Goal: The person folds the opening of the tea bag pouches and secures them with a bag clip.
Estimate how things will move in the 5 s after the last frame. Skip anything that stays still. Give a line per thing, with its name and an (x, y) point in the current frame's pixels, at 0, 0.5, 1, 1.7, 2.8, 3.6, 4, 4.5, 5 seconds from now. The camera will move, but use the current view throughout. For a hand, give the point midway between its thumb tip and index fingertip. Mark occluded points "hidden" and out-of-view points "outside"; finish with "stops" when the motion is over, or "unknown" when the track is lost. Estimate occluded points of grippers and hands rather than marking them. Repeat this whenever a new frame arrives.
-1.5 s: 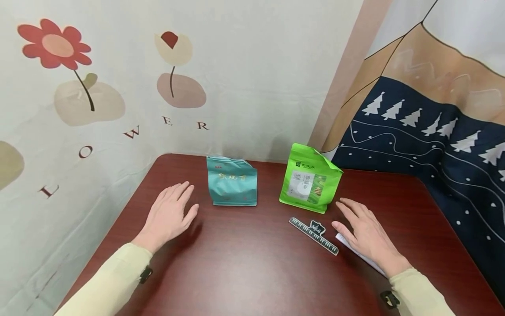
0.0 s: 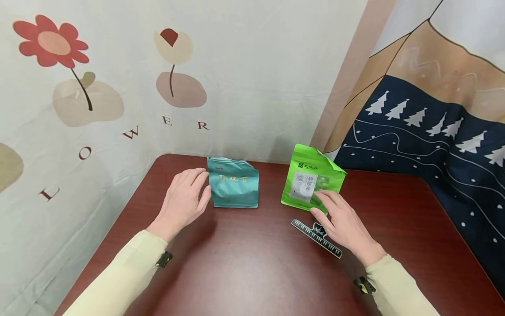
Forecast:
left hand: (200, 180) (208, 175) (215, 172) (225, 164) (235, 164) (238, 166) stops
right hand: (307, 204) (295, 200) (286, 197) (274, 193) (255, 184) (249, 175) stops

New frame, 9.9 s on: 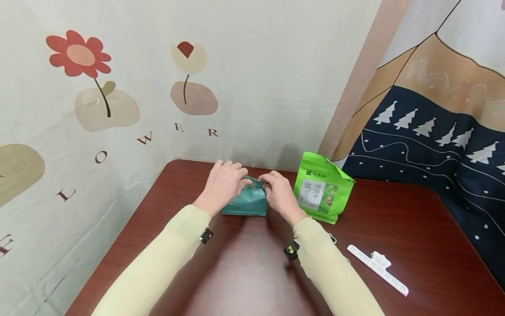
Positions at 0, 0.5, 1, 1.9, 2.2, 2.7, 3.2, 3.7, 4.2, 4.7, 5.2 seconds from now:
right hand: (253, 183) (254, 185) (255, 183) (263, 186) (269, 189) (282, 198) (297, 209) (308, 218) (316, 226) (322, 233) (321, 237)

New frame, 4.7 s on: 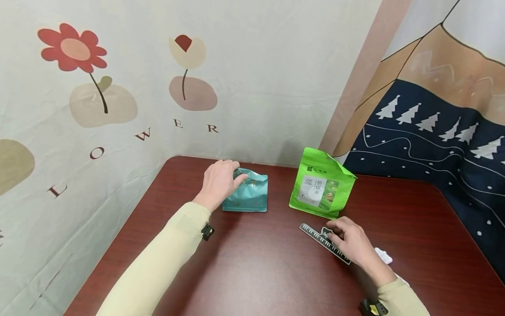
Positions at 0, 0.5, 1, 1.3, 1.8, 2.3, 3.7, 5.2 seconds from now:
black piano-key bag clip: (326, 242) (325, 242) (325, 243) (325, 243) (324, 241) (322, 239) (316, 227) (301, 199)
right hand: (323, 231) (322, 234) (321, 236) (321, 238) (320, 236) (320, 232) (314, 225) (301, 199)

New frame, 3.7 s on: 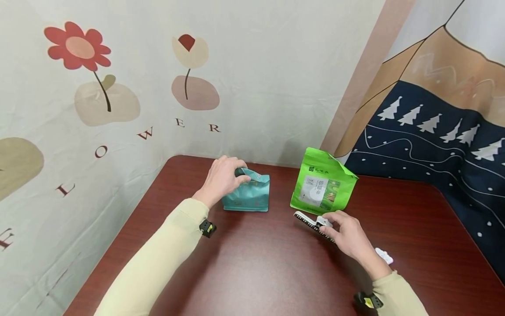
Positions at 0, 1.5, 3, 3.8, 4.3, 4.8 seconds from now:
black piano-key bag clip: (318, 226) (303, 198) (281, 182) (278, 181) (275, 181) (272, 180)
right hand: (315, 225) (302, 199) (279, 182) (276, 183) (273, 182) (270, 181)

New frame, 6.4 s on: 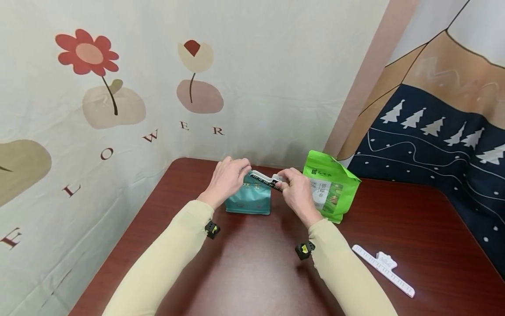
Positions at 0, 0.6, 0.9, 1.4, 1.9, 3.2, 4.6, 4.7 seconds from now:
black piano-key bag clip: (271, 182) (270, 180) (268, 179) (266, 178) (266, 178) (264, 177) (260, 176) (260, 176)
left hand: (242, 172) (242, 168) (241, 167) (237, 166) (237, 165) (233, 167) stops
right hand: (269, 180) (266, 178) (266, 178) (265, 177) (263, 177) (262, 176) stops

